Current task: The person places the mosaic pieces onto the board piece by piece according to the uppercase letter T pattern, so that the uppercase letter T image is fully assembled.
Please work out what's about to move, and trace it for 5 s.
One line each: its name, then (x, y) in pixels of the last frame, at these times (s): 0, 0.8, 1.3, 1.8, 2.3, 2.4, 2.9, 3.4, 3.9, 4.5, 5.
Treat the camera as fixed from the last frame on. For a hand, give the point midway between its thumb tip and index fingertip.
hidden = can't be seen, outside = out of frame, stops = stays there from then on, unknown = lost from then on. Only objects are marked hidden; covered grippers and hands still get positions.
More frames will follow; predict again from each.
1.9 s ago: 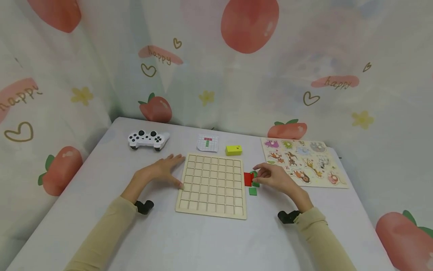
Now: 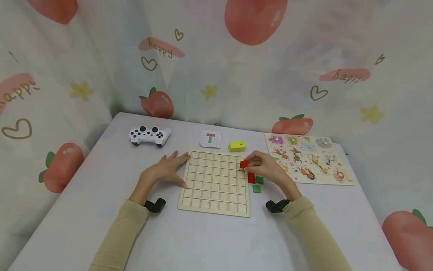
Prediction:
red square tile: (244, 164) (223, 160) (214, 162) (209, 161) stops
right hand: (252, 165) (232, 161) (223, 162) (218, 162) (218, 163) (218, 163) (227, 162) (246, 168) (258, 171) stops

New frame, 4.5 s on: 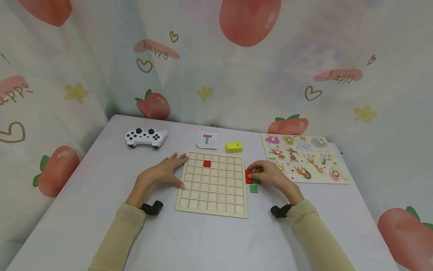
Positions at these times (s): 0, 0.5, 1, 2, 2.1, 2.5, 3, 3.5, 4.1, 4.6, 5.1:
red square tile: (248, 173) (248, 173) (249, 173) (239, 165) (237, 164) (227, 164) (220, 164) (215, 164) stops
right hand: (256, 173) (256, 172) (256, 172) (248, 163) (245, 162) (235, 163) (228, 163) (223, 164) (223, 166) (234, 166) (251, 173)

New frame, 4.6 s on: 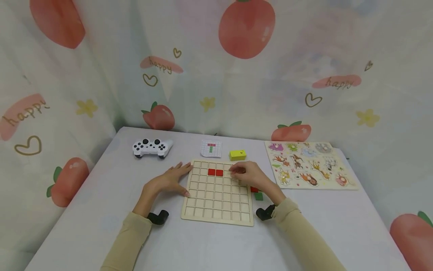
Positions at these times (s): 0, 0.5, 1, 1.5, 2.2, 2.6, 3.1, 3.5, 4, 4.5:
red square tile: (254, 190) (254, 190) (254, 188) (254, 188) (254, 184) (249, 179) (241, 175) (235, 174) (229, 173) (227, 173)
right hand: (238, 173) (255, 179) (261, 185) (262, 188) (263, 181) (257, 176) (251, 173) (244, 171) (238, 171) (236, 173)

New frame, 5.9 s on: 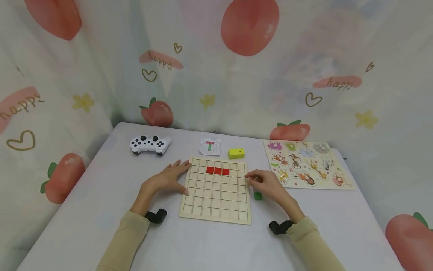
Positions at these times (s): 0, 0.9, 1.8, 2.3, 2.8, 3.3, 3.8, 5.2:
green square tile: (258, 196) (258, 196) (258, 195) (257, 195) (255, 192) (250, 188) (243, 184) (223, 177)
right hand: (254, 180) (266, 193) (265, 195) (265, 193) (263, 189) (257, 184) (252, 181) (232, 177)

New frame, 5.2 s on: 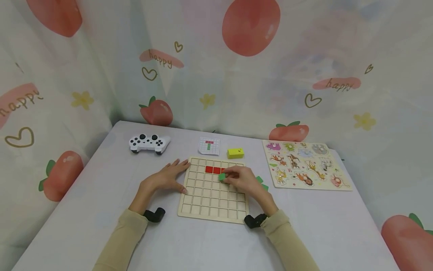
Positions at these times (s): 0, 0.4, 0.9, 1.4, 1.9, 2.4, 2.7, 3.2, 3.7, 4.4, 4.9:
right hand: (231, 176) (225, 176) (224, 178) (227, 177) (236, 176) (241, 173) (246, 172) (256, 173) (265, 175) (265, 178) (265, 178)

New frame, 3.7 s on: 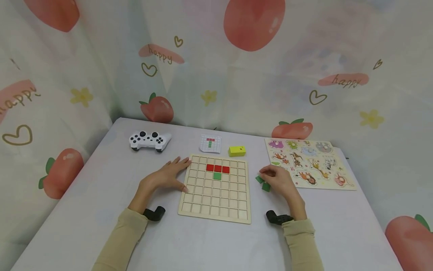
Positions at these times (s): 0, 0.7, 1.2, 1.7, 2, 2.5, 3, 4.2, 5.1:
green square tile: (260, 179) (259, 178) (259, 178) (260, 179) (259, 178) (260, 181) (258, 177) (241, 173) (224, 178)
right hand: (267, 173) (267, 177) (267, 177) (268, 177) (268, 178) (268, 176) (266, 172) (250, 172) (234, 178)

